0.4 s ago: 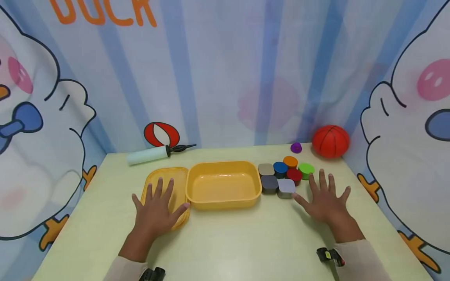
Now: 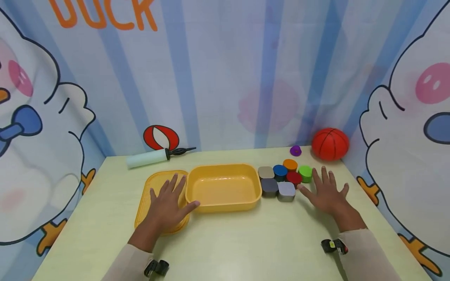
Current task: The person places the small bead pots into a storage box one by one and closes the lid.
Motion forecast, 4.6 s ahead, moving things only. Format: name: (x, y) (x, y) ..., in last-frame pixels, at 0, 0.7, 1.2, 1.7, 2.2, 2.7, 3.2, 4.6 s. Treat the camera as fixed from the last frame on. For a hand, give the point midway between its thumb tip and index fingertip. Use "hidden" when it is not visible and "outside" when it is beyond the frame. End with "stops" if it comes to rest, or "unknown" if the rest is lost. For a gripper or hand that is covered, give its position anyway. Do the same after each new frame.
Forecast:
green round bead pot: (305, 173) (305, 173) (305, 173) (305, 173) (306, 174) (308, 173) (310, 170) (258, 159)
right hand: (299, 175) (302, 167) (300, 168) (300, 169) (301, 170) (304, 168) (305, 165) (258, 159)

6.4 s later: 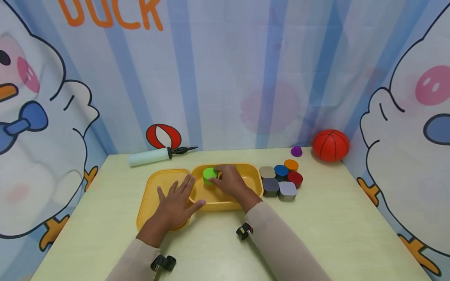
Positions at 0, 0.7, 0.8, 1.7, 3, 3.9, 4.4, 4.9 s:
green round bead pot: (210, 176) (207, 181) (206, 181) (202, 181) stops
right hand: (210, 175) (208, 178) (207, 179) (212, 176) (243, 171) (274, 170) (286, 168) (292, 170)

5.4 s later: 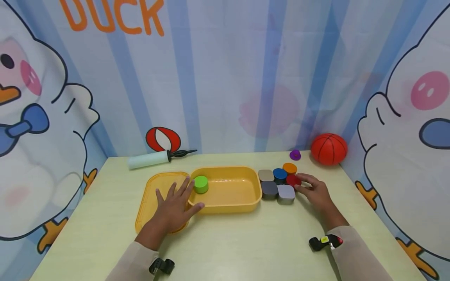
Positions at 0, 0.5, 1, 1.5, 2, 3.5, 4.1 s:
red round bead pot: (293, 181) (293, 181) (293, 181) (295, 180) (298, 175) (260, 168) (241, 173)
right hand: (289, 176) (288, 178) (288, 179) (291, 177) (295, 172) (261, 168) (242, 171)

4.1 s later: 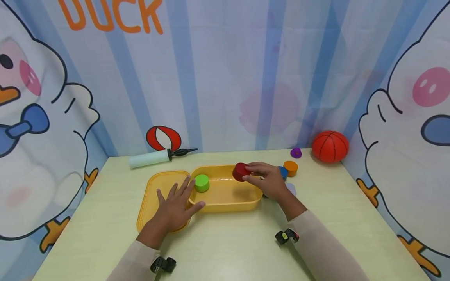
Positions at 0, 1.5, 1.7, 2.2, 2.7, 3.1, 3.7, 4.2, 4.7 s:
red round bead pot: (241, 172) (213, 187) (210, 189) (207, 192) (202, 195) stops
right hand: (243, 169) (216, 185) (213, 186) (209, 190) (210, 189) (211, 186) (225, 174) (241, 171) (262, 165)

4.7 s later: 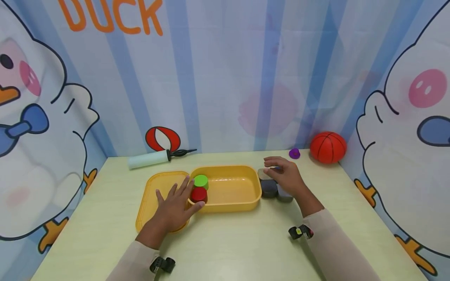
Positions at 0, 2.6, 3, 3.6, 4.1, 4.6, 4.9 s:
orange round bead pot: hidden (288, 169) (291, 167) (285, 158) (266, 161) (248, 167) (239, 171)
right hand: (261, 165) (283, 166) (286, 164) (281, 156) (264, 159) (248, 166) (239, 169)

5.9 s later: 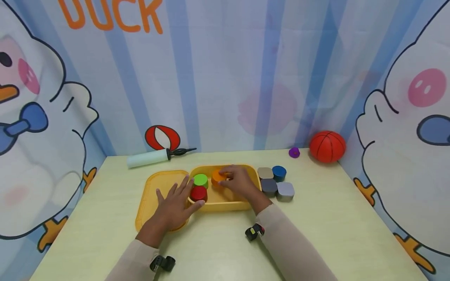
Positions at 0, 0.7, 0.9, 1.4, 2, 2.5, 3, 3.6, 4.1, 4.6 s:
right hand: (219, 176) (219, 180) (219, 180) (223, 172) (243, 164) (261, 162) (270, 163) (277, 165) (276, 167) (274, 168)

